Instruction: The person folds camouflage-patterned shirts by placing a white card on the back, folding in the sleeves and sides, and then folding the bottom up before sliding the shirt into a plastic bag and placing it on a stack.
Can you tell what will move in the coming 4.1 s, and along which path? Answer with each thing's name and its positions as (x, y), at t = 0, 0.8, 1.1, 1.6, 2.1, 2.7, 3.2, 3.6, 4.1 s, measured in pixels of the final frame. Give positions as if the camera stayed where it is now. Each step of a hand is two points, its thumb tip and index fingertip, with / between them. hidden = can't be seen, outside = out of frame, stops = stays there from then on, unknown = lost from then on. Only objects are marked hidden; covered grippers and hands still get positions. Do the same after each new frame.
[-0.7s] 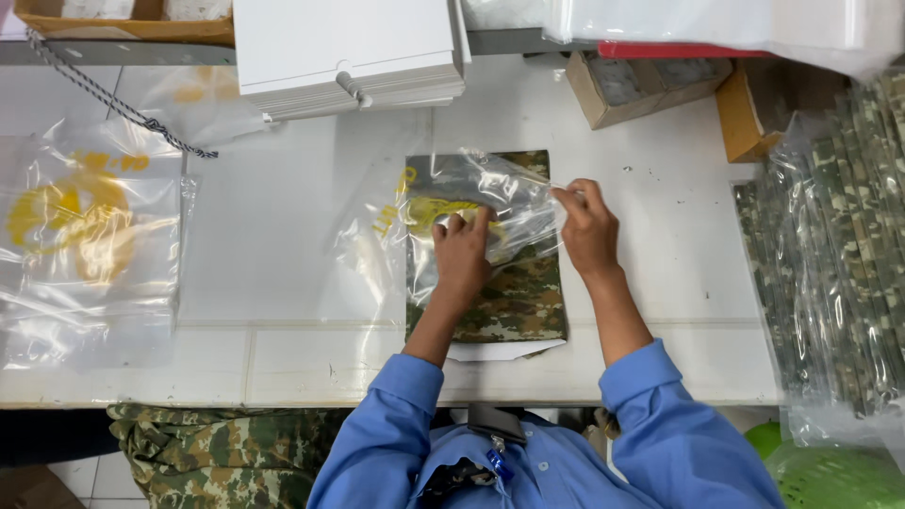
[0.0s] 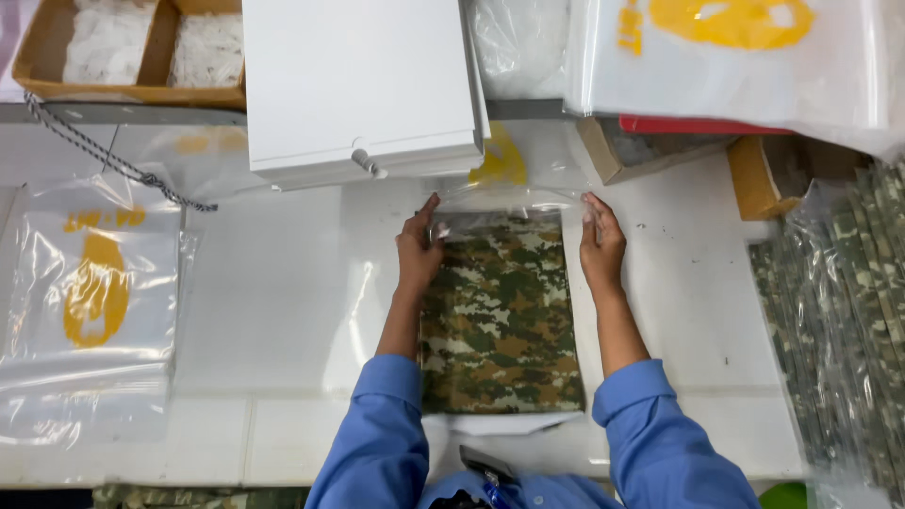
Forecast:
clear plastic bag with yellow print: (506, 175) (489, 181) (453, 194) (458, 196) (488, 194) (475, 206) (487, 222) (499, 278) (495, 353)
folded camouflage shirt with white card: (499, 312) (486, 331) (466, 331) (475, 333) (504, 339) (501, 333) (501, 333) (501, 333) (494, 346)
left hand: (436, 226)/(432, 197) (415, 229)/(396, 205) (389, 257)/(358, 246) (381, 248)/(382, 245) (427, 240)/(406, 241) (418, 314)/(422, 297) (435, 270)/(428, 269) (445, 380)/(424, 338) (442, 487)/(430, 439)
right hand: (581, 216)/(585, 194) (549, 284)/(544, 285) (440, 258)/(434, 247) (388, 229)/(385, 232) (422, 235)/(418, 237) (549, 266)/(562, 242) (569, 262)/(563, 268) (589, 385)/(586, 402) (583, 479)/(589, 493)

